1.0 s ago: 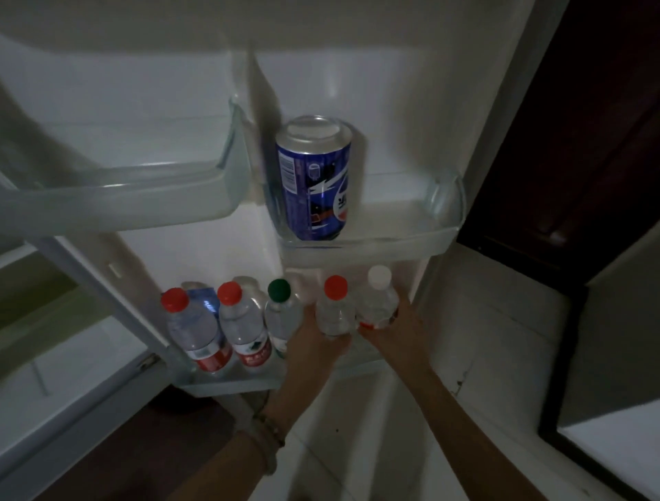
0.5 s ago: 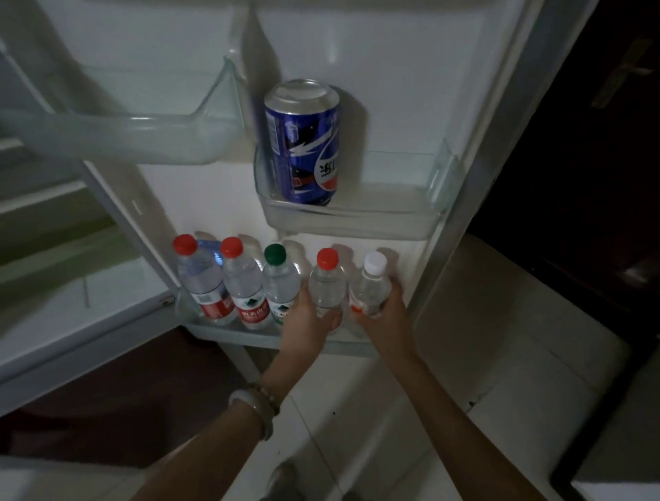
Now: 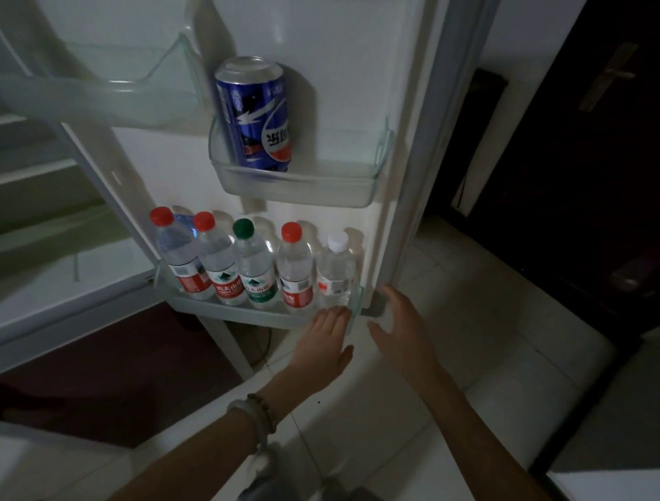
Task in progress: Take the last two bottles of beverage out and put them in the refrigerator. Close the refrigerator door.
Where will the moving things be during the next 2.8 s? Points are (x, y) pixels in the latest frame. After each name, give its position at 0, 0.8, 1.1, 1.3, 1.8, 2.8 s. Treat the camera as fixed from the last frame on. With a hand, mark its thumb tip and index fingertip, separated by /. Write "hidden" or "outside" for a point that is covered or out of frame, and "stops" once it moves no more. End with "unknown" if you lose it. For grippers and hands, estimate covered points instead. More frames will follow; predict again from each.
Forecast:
upper refrigerator door: (284, 129) (235, 198) (151, 305) (62, 406) outside outside
left hand: (356, 340)/(351, 302) (326, 407)/(323, 359) (252, 493)/(244, 437) outside outside outside
right hand: (368, 322)/(379, 285) (371, 381)/(393, 330) (335, 471)/(380, 401) outside/(303, 449) outside outside

